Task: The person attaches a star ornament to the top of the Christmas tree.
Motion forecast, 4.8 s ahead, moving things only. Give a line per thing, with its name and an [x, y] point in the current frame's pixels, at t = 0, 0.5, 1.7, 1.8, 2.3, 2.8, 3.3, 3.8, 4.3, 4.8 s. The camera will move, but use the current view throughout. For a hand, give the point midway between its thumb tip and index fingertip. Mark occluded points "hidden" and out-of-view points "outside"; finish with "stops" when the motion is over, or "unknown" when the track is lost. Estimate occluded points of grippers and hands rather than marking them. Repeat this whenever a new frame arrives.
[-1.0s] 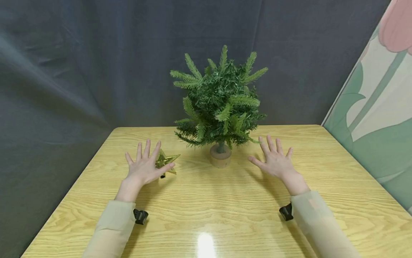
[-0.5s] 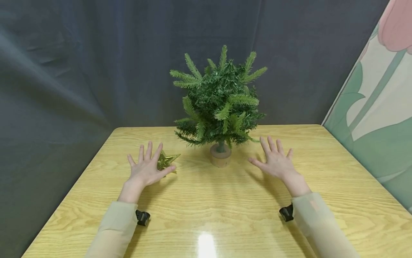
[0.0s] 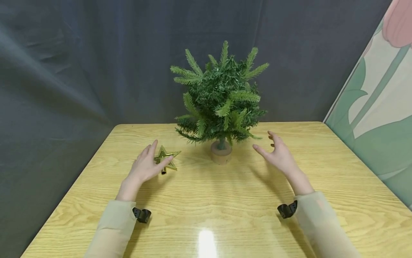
gold star tree topper: [165, 158] [165, 158] [164, 159] [164, 159] [163, 157] [164, 156] [155, 151] [141, 131] [133, 113] [126, 98]
left hand: [168, 147] [158, 152] [164, 166] [164, 166] [163, 163] [163, 163] [160, 160] [149, 141] [143, 121] [138, 106]
right hand: [267, 137] [268, 139] [271, 137] [272, 133] [275, 116] [274, 104] [274, 92] [266, 80] [258, 72] [248, 68]

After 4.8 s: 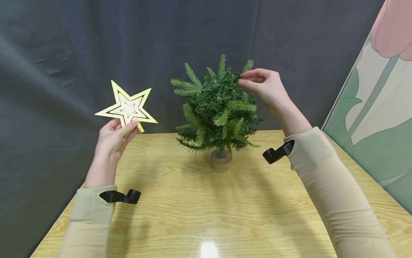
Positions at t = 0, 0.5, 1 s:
gold star tree topper: [129, 110] [128, 98] [134, 86]
left hand: [140, 117] [140, 107] [146, 96]
right hand: [244, 79] [239, 78] [234, 79]

